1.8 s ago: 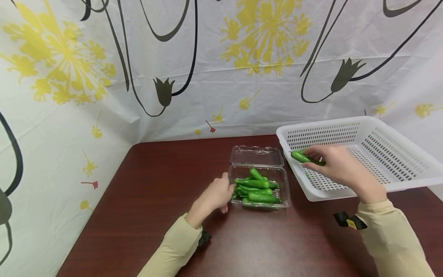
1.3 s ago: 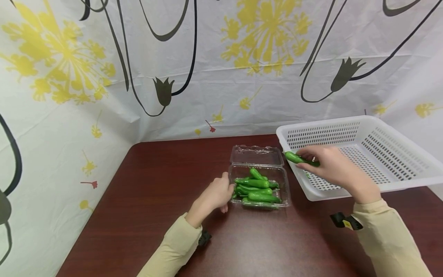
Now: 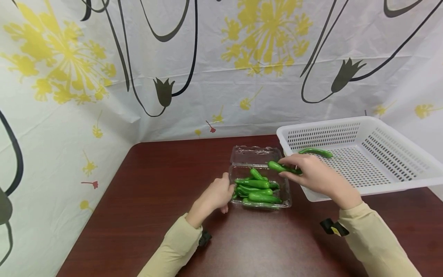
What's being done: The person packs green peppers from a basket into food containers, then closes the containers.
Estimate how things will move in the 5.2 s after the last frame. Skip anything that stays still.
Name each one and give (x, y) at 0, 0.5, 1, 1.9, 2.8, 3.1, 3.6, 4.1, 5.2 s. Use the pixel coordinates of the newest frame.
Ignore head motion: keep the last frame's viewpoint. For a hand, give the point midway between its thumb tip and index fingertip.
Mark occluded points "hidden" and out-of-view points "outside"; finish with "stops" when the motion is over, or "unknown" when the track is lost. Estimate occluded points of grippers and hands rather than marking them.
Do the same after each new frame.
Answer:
green pepper: (283, 168) (278, 172) (273, 175) (265, 185) (260, 189) (260, 189) (259, 190) (257, 189) (254, 189)
right hand: (283, 169) (279, 173) (274, 177) (267, 185) (263, 191) stops

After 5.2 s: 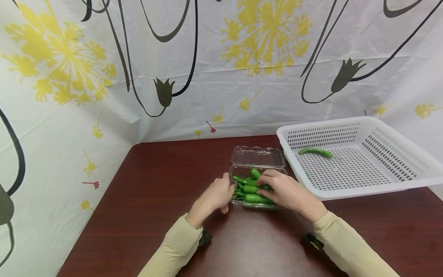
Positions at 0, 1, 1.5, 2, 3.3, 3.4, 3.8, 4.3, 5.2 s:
right hand: (261, 190) (262, 187) (267, 180) (273, 172) (293, 157) (294, 156) (299, 153) (303, 152) (305, 151)

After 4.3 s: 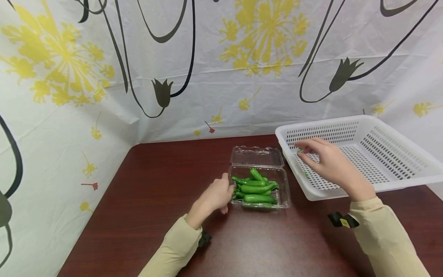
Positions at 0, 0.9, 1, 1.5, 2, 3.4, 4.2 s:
right hand: (301, 151) (303, 151) (304, 151) (304, 153) (304, 154) (304, 160) (306, 168)

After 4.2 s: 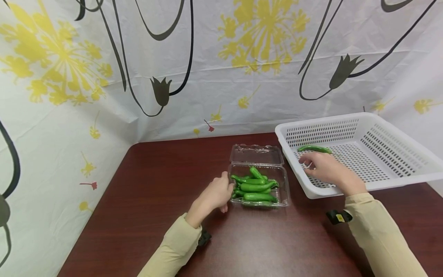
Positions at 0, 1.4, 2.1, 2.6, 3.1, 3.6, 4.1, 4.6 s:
right hand: (306, 166) (311, 177) (313, 181) (313, 182) unknown

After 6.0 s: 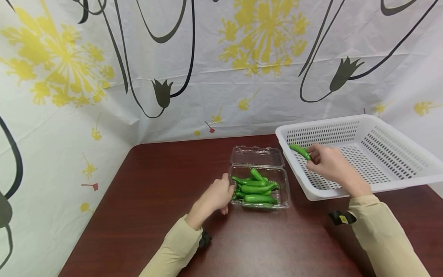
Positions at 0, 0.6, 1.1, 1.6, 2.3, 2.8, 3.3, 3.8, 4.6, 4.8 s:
green pepper: (300, 151) (301, 148) (300, 147) (296, 146) (291, 148) (286, 151) (281, 154) (278, 156) (272, 160) (270, 161)
right hand: (313, 158) (314, 156) (312, 154) (309, 154) (304, 155) (301, 157) (297, 160) (293, 162) (287, 165) (285, 167)

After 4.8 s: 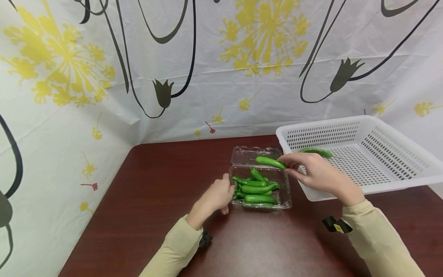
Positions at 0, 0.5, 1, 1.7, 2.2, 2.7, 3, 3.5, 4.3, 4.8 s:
green pepper: (271, 162) (265, 165) (261, 169) (257, 173) (256, 176) (255, 179) (255, 179) (256, 181) stops
right hand: (286, 167) (280, 171) (277, 173) (272, 177) (270, 179) (269, 180) stops

